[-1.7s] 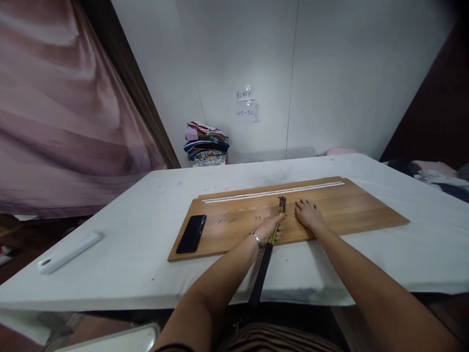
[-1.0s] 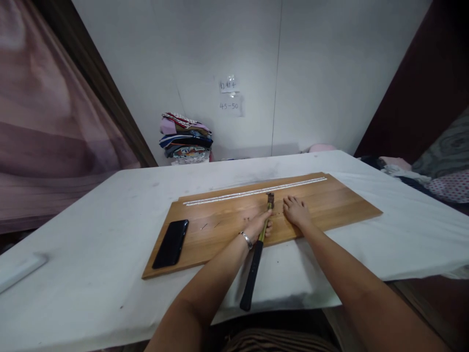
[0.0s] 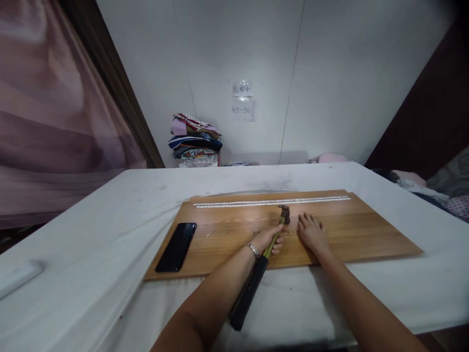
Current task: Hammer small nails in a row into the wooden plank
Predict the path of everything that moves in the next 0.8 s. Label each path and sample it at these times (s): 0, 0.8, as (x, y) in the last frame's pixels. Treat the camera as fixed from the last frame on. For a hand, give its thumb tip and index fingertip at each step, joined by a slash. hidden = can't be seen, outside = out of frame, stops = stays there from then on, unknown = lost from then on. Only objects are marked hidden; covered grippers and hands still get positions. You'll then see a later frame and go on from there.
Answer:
claw hammer with black and yellow handle: (265, 258) (265, 268)
wooden plank: (277, 229) (289, 235)

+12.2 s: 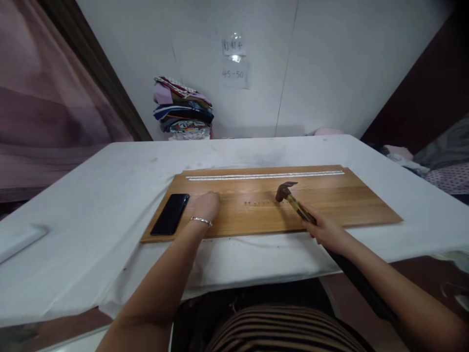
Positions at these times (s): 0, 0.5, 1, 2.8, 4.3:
claw hammer with black and yellow handle: hidden (327, 243) (325, 241) (327, 241) (340, 244)
small metal nail: hidden hidden hidden (240, 197) (286, 198)
left hand: (214, 200)/(215, 201) (214, 202)/(216, 204) (215, 204)/(215, 206) (238, 202)/(239, 202) (281, 200)/(285, 201)

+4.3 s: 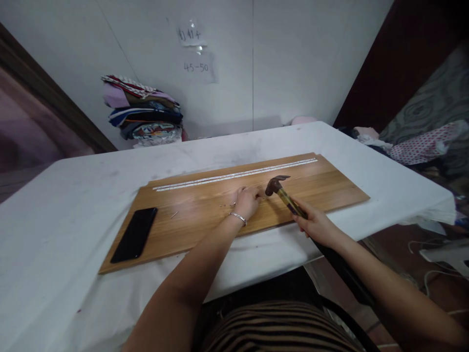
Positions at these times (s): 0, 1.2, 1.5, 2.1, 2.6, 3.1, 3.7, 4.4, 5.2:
left hand: (259, 198)/(263, 199) (209, 199)/(210, 198) stops
right hand: (292, 217)/(288, 196) (282, 218)/(279, 197) stops

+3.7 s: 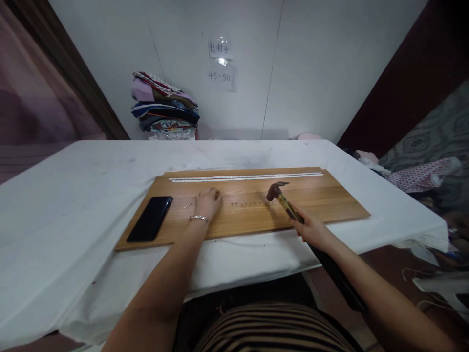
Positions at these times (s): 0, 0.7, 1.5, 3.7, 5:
claw hammer with black and yellow handle: (312, 241) (312, 241) (311, 241) (233, 229) (238, 231)
left hand: (219, 196)/(220, 195) (219, 196)/(220, 195) (219, 196)/(220, 196) (260, 194)/(260, 207) (267, 196)/(262, 210)
right hand: (290, 221)/(287, 201) (289, 221)/(286, 203) (289, 221)/(286, 203) (292, 186)/(295, 185) (293, 186)/(294, 187)

